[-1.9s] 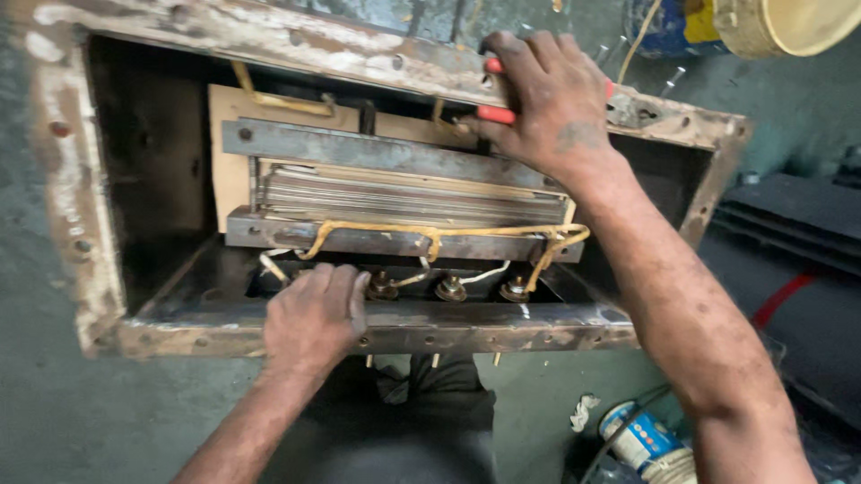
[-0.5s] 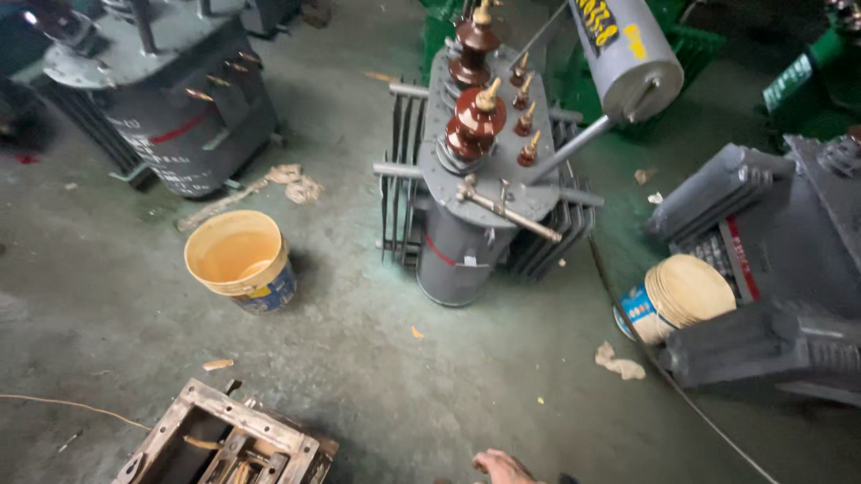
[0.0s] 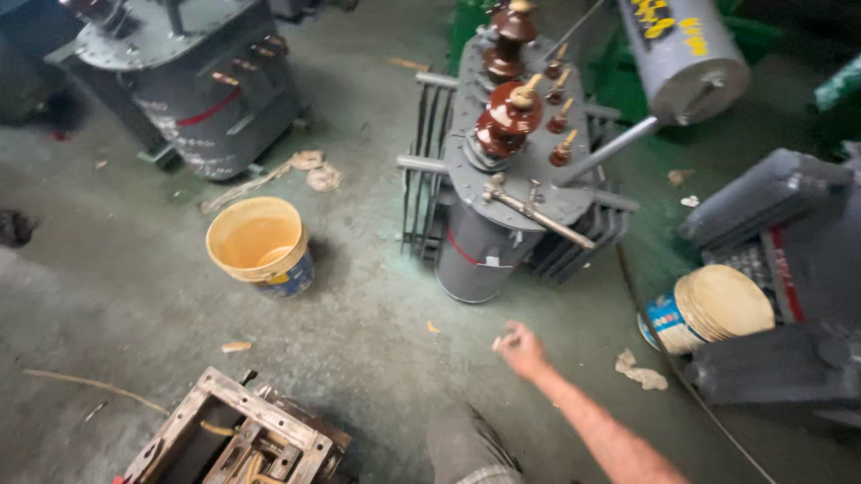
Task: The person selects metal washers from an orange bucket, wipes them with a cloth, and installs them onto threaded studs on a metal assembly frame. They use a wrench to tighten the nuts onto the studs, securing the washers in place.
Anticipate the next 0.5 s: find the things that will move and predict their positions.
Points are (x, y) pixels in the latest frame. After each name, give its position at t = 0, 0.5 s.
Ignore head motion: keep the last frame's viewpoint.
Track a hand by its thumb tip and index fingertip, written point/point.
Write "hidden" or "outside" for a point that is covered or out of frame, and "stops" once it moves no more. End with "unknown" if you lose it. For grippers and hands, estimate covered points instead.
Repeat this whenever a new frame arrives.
right hand: (493, 339)/(503, 320) (516, 213)/(542, 198)

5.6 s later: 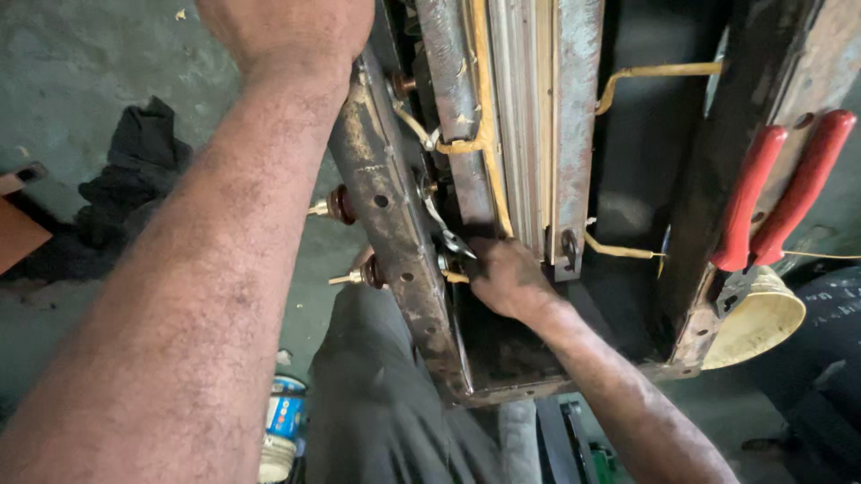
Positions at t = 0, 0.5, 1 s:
right hand: (473, 264)/(468, 251) (454, 261)/(456, 247) (451, 256)/(449, 247)

